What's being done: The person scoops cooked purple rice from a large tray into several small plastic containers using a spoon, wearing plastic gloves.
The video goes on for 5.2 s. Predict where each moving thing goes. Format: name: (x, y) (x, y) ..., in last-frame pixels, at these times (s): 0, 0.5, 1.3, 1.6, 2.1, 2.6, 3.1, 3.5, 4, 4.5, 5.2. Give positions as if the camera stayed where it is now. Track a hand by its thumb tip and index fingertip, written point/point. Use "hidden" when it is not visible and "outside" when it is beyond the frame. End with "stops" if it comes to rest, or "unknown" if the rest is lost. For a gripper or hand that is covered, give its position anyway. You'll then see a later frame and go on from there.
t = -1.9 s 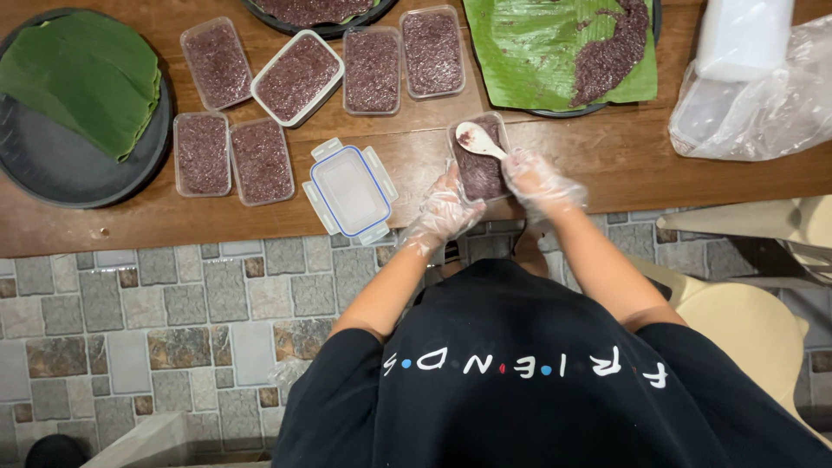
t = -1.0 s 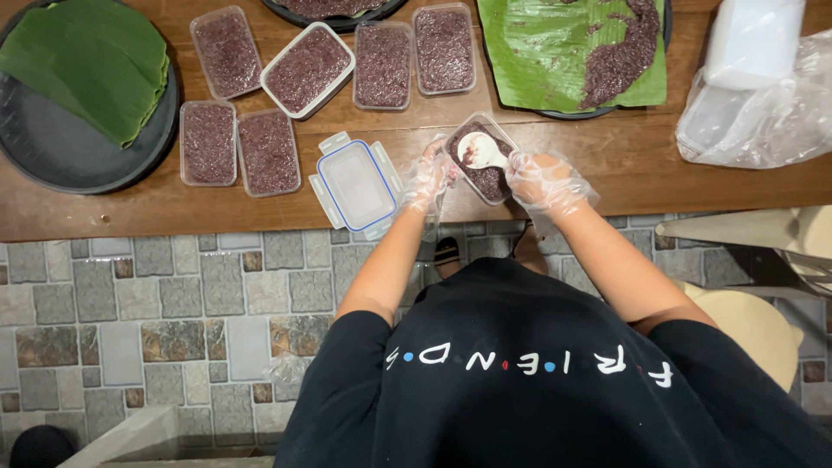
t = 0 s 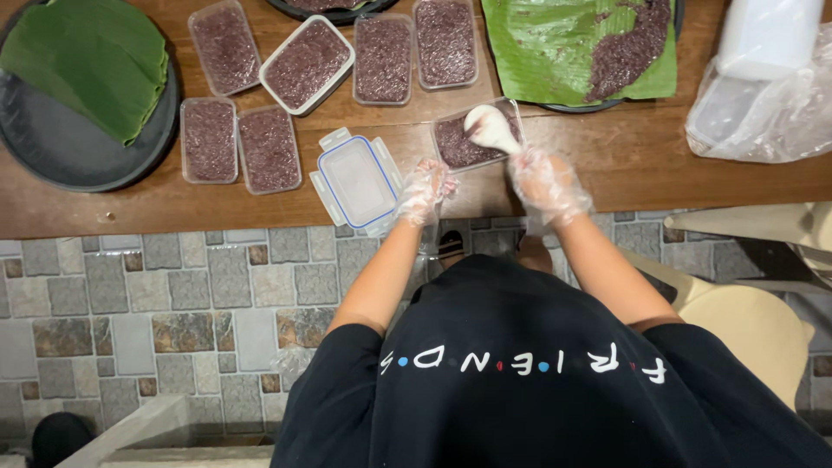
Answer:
white plastic rice spoon: (497, 133) (513, 133) (511, 128) (487, 137) (504, 142) (633, 93) (631, 95) (656, 96) (643, 96) (631, 117) (559, 133)
clear rectangular container of purple rice: (477, 137) (480, 139) (480, 137) (482, 138) (477, 132) (458, 143) (464, 162) (464, 162) (464, 162) (464, 162) (498, 153)
left hand: (446, 165)/(445, 169) (451, 158)/(449, 164) (454, 160)/(451, 163) (456, 160)/(452, 162) (456, 160)/(449, 159) (476, 160)/(462, 140) (573, 160)/(567, 113) (587, 154)/(578, 120) (585, 143)/(573, 132) (594, 139)/(581, 127) (490, 155)/(487, 134)
right hand: (515, 168)/(517, 170) (531, 155)/(543, 161) (530, 148)/(542, 155) (513, 157)/(518, 160) (521, 166)/(529, 174) (632, 136)/(635, 127) (650, 115)/(643, 109) (697, 100)/(677, 96) (680, 96)/(673, 104) (674, 112)/(653, 109) (594, 152)/(588, 154)

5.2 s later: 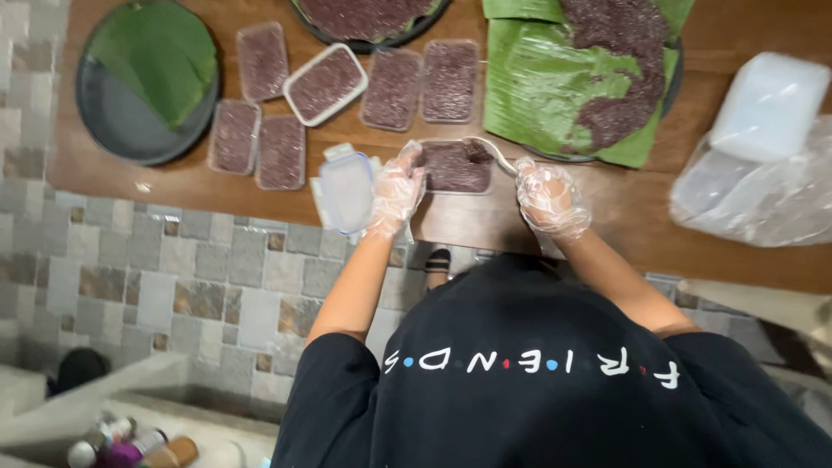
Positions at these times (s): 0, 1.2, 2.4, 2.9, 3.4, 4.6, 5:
white plastic rice spoon: (495, 153) (492, 136) (482, 148) (472, 144) (464, 148) (445, 156) (473, 149)
clear rectangular container of purple rice: (454, 166) (472, 155) (467, 146) (471, 144) (471, 144) (469, 140) (470, 136)
left hand: (424, 167)/(423, 147) (429, 188)/(425, 187) (427, 173)/(428, 185) (430, 165)/(433, 168) (430, 163)/(437, 171) stops
right hand: (526, 176)/(522, 177) (503, 180)/(499, 163) (499, 174)/(498, 168) (489, 179)/(488, 165) (480, 170)/(483, 167) (463, 182)/(461, 171) (492, 177)/(491, 163)

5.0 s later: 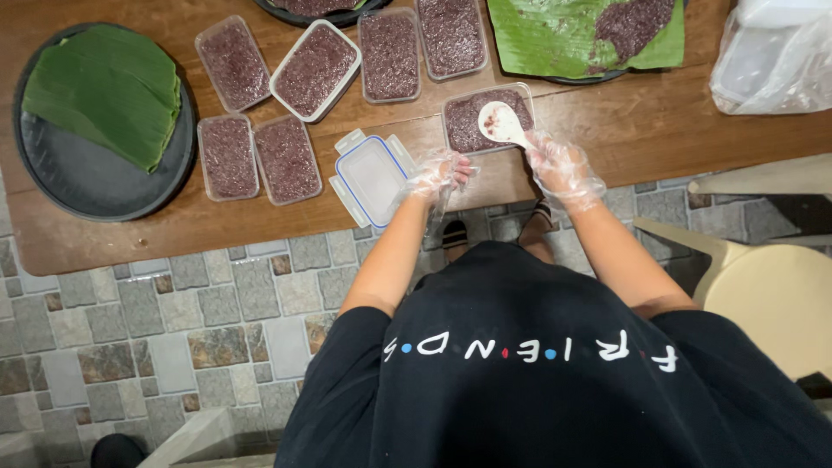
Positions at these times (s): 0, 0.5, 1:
white plastic rice spoon: (507, 127) (514, 128) (523, 119)
clear rectangular container of purple rice: (489, 120) (485, 119) (505, 129)
left hand: (458, 158)/(467, 164) (450, 149)/(450, 148) (468, 157)/(463, 136)

